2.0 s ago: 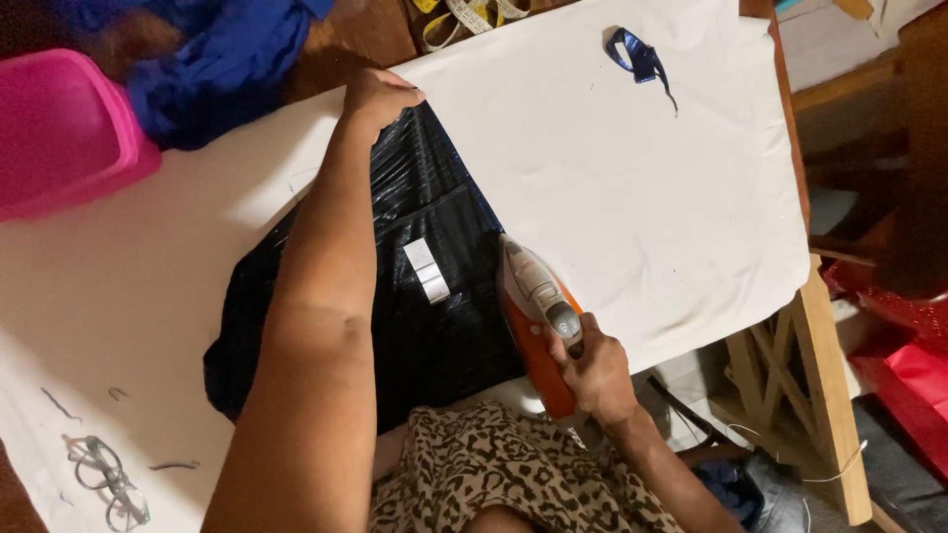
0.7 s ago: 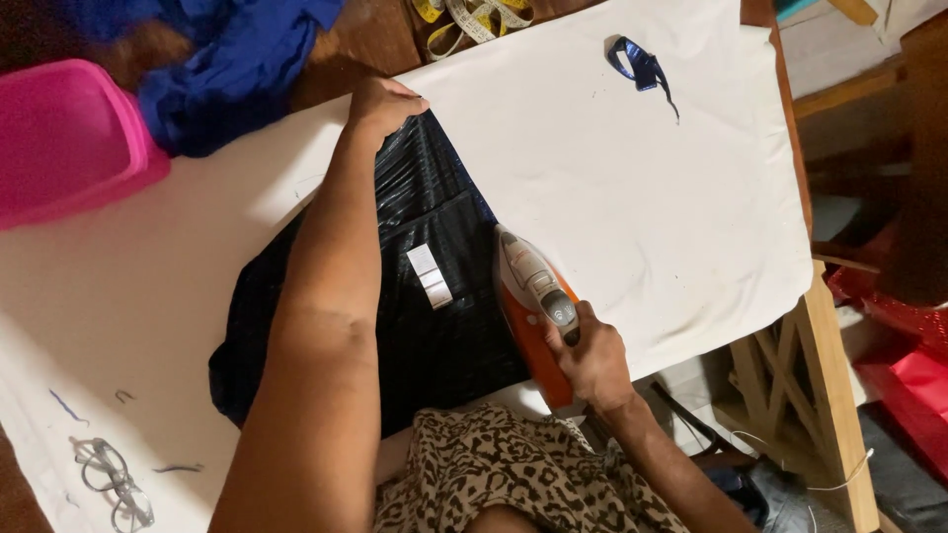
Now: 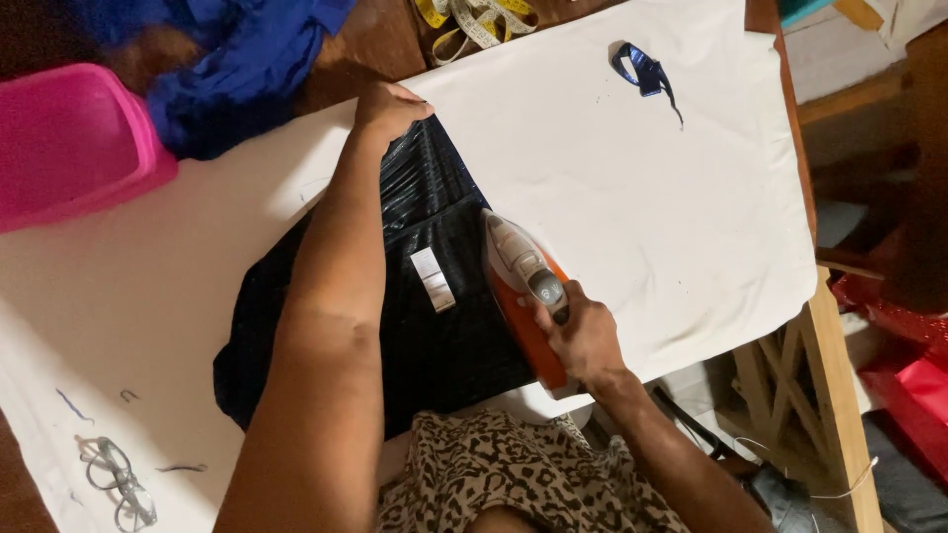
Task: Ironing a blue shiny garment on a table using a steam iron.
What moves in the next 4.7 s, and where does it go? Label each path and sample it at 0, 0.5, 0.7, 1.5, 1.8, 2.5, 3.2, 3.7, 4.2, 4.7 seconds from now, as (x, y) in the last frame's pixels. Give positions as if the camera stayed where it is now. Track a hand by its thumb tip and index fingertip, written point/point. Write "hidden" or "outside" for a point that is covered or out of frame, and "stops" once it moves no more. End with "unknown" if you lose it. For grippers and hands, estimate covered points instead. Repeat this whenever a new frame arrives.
orange and white steam iron: (527, 299) (498, 241) (491, 224) (484, 207) (500, 242) (547, 332) (536, 299) (539, 303) (601, 306) (675, 281)
left hand: (433, 110)/(425, 105) (434, 111)/(426, 106) (434, 111)/(427, 107) (432, 110)/(427, 105) (428, 107)/(424, 101) (430, 107)/(425, 100) (432, 107)/(427, 100) (446, 164)/(442, 154) (478, 240)/(481, 227) (486, 256)/(485, 237)
right hand: (532, 301)/(552, 297) (498, 230)/(525, 233) (490, 208)/(518, 210) (482, 195)/(509, 196) (496, 243)/(515, 231) (553, 342)/(573, 336) (539, 299)/(561, 303) (535, 297)/(560, 301) (603, 307)/(626, 307) (630, 266)/(647, 249)

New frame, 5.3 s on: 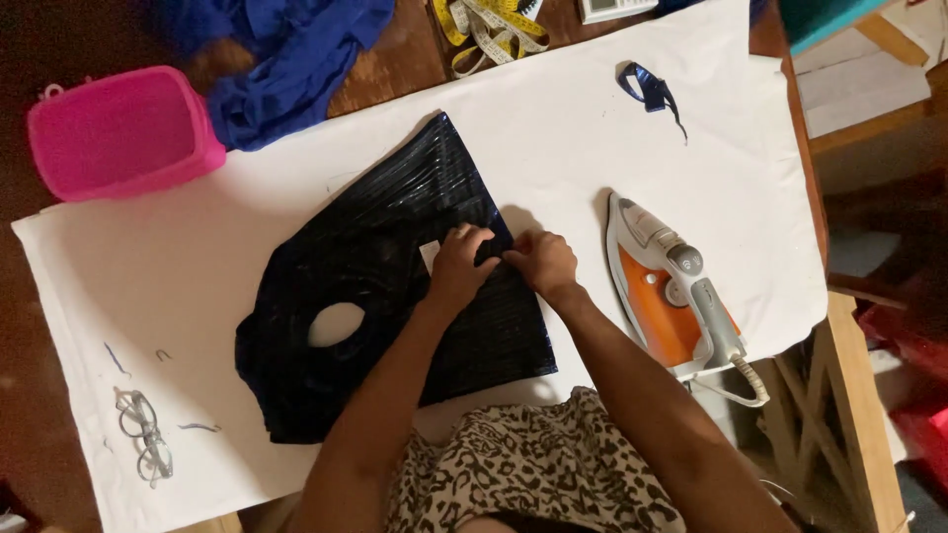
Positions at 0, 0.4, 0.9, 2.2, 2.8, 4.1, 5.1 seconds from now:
shiny dark blue garment: (397, 287) (396, 287) (388, 293) (375, 298) (360, 316) (202, 334) (442, 270)
left hand: (495, 258)/(492, 235) (498, 261)/(492, 234) (498, 269)/(496, 246) (493, 294)/(486, 263) (484, 290)/(481, 282) unknown
right hand: (503, 257)/(518, 250) (507, 254)/(516, 249) (501, 264)/(501, 247) (504, 285)/(504, 233) (496, 278)/(488, 255) (523, 447)/(520, 422) (674, 304)/(705, 297)

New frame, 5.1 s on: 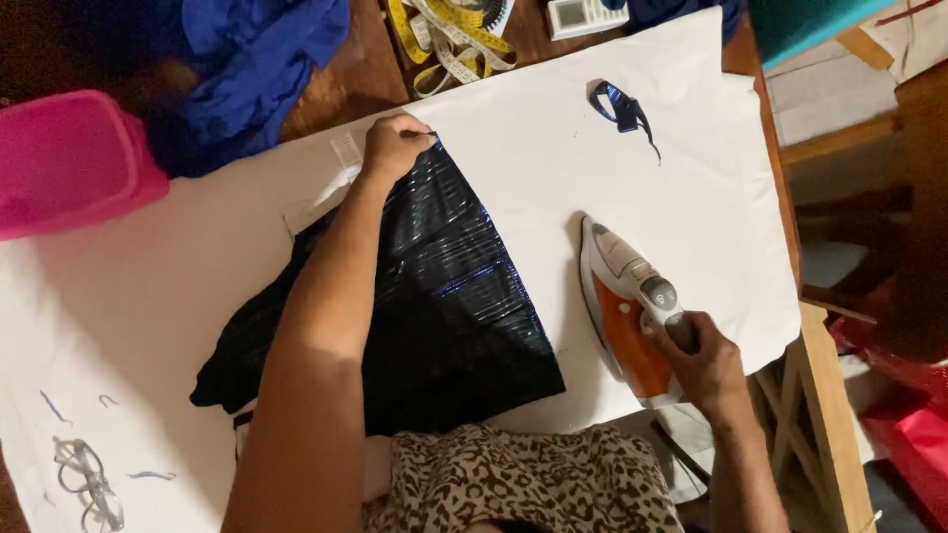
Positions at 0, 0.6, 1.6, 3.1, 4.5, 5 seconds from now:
orange and white steam iron: (634, 308) (528, 315) (486, 230) (488, 236) (492, 244) (545, 343)
left hand: (433, 140)/(431, 130) (434, 137)/(432, 131) (432, 137)/(428, 132) (340, 223)/(325, 216) stops
right hand: (647, 338)/(678, 329) (536, 322)/(561, 332) (485, 224)/(516, 227) (482, 221)/(515, 225) (482, 227)/(518, 232) (547, 342)/(579, 345)

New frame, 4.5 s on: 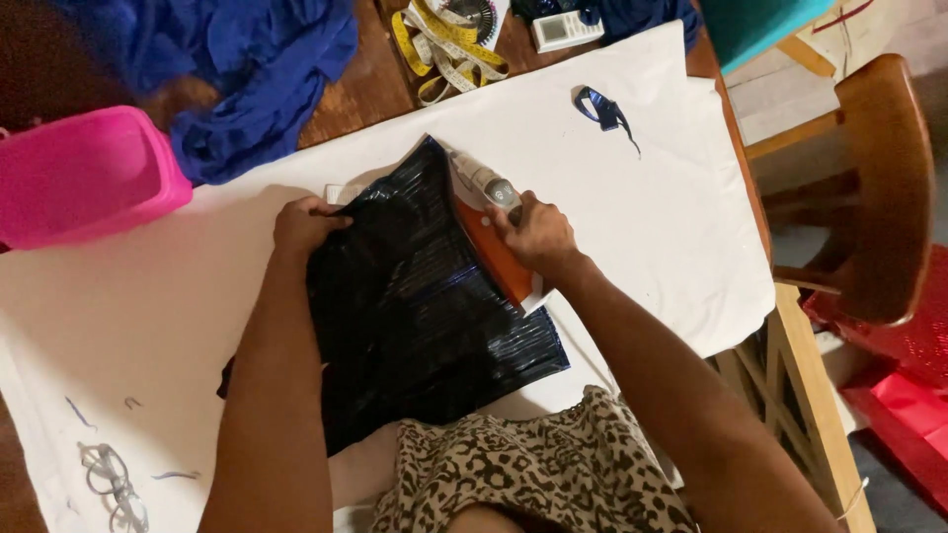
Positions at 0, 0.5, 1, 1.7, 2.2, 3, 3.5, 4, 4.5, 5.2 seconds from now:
orange and white steam iron: (493, 230) (546, 318) (550, 317) (551, 316) (553, 315) (547, 319) (546, 320) (565, 365) stops
left hand: (349, 224)/(335, 216) (349, 224)/(333, 213) (352, 224)/(337, 212) (352, 221)/(339, 210) (353, 222)/(339, 210) (351, 224)/(337, 213) (351, 224)/(338, 212) (350, 223)/(336, 211) (350, 223)/(336, 212) (366, 178)/(356, 161)
right hand: (485, 212)/(515, 218) (548, 315)/(577, 319) (555, 330)/(576, 331) (560, 343)/(583, 288) (556, 329)/(586, 294) (539, 317)/(573, 321) (542, 315)/(573, 320) (569, 366)/(598, 369) (568, 372)/(595, 375) (568, 372)/(596, 379)

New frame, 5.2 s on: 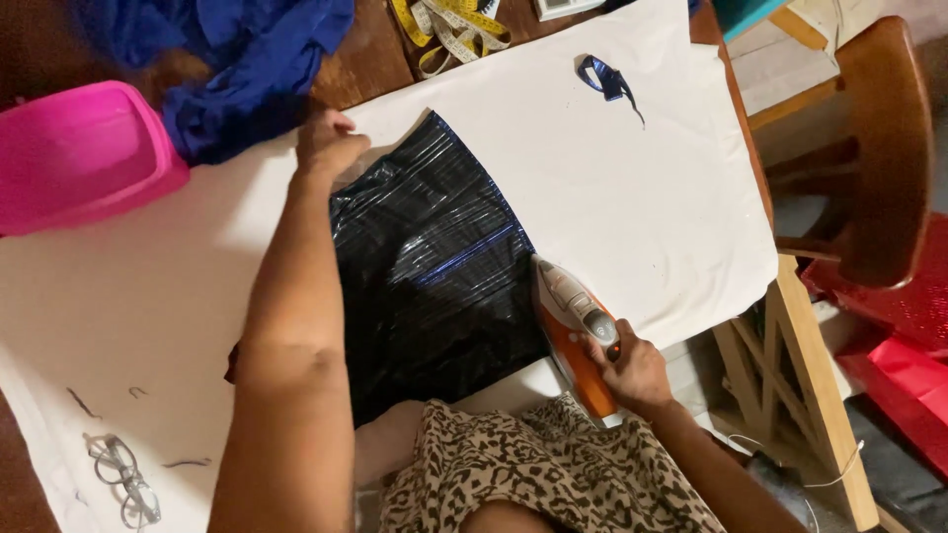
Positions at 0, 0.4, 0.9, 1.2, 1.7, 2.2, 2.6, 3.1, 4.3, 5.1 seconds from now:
orange and white steam iron: (576, 336) (578, 334) (564, 298) (545, 264) (533, 239) (535, 237) (535, 236) (537, 239) (583, 201) (672, 239)
shiny dark blue garment: (406, 286) (419, 280) (418, 279) (416, 276) (414, 275) (415, 271) (415, 272) (415, 272) (422, 271) (411, 272)
left hand: (369, 152)/(357, 134) (439, 130)/(422, 117) (430, 124)/(423, 117) (430, 123)/(423, 118) (434, 122)/(424, 117) (437, 119)/(429, 111) (438, 119)/(429, 114) (437, 120)/(430, 113) (435, 121)/(427, 113) (508, 221)/(509, 217)
right hand: (583, 340)/(609, 346) (582, 343)/(608, 345) (568, 302)/(593, 306) (549, 264)/(576, 267) (538, 236)/(566, 237) (537, 233)/(567, 231) (537, 233)/(567, 231) (538, 233)/(568, 231) (586, 188)/(609, 186) (581, 340)/(592, 320)

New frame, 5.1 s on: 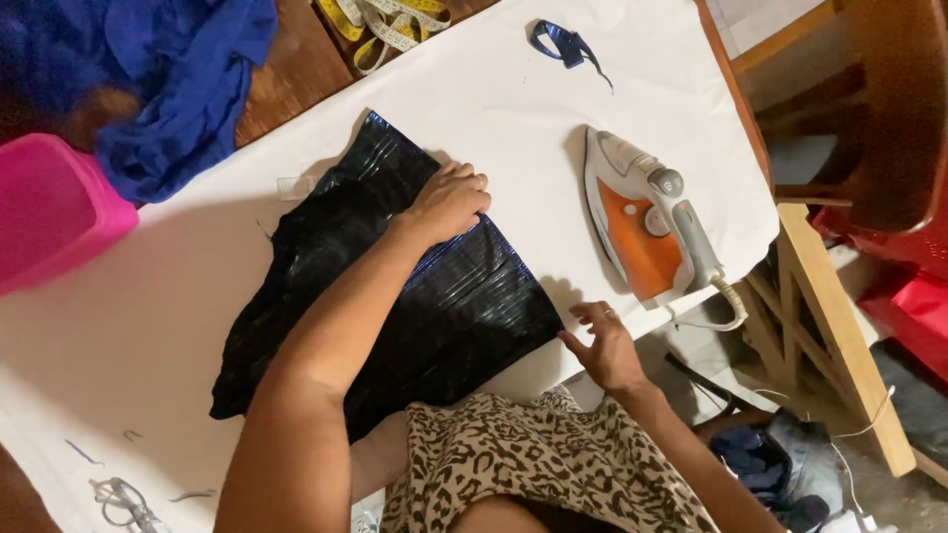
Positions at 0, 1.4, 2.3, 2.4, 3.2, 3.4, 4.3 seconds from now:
shiny dark blue garment: (385, 281) (389, 301) (391, 302) (391, 301) (386, 313) (378, 314) outside
left hand: (476, 217)/(475, 213) (469, 225)/(463, 226) (474, 233)/(460, 230) (477, 233)/(467, 229) (419, 282)/(432, 272) (334, 326)/(331, 327) outside
right hand: (564, 334)/(574, 312) (496, 272)/(503, 255) (501, 264)/(487, 245) (503, 267)/(487, 243) (505, 244)/(499, 230) (508, 242)/(500, 234) (445, 491)/(424, 488)

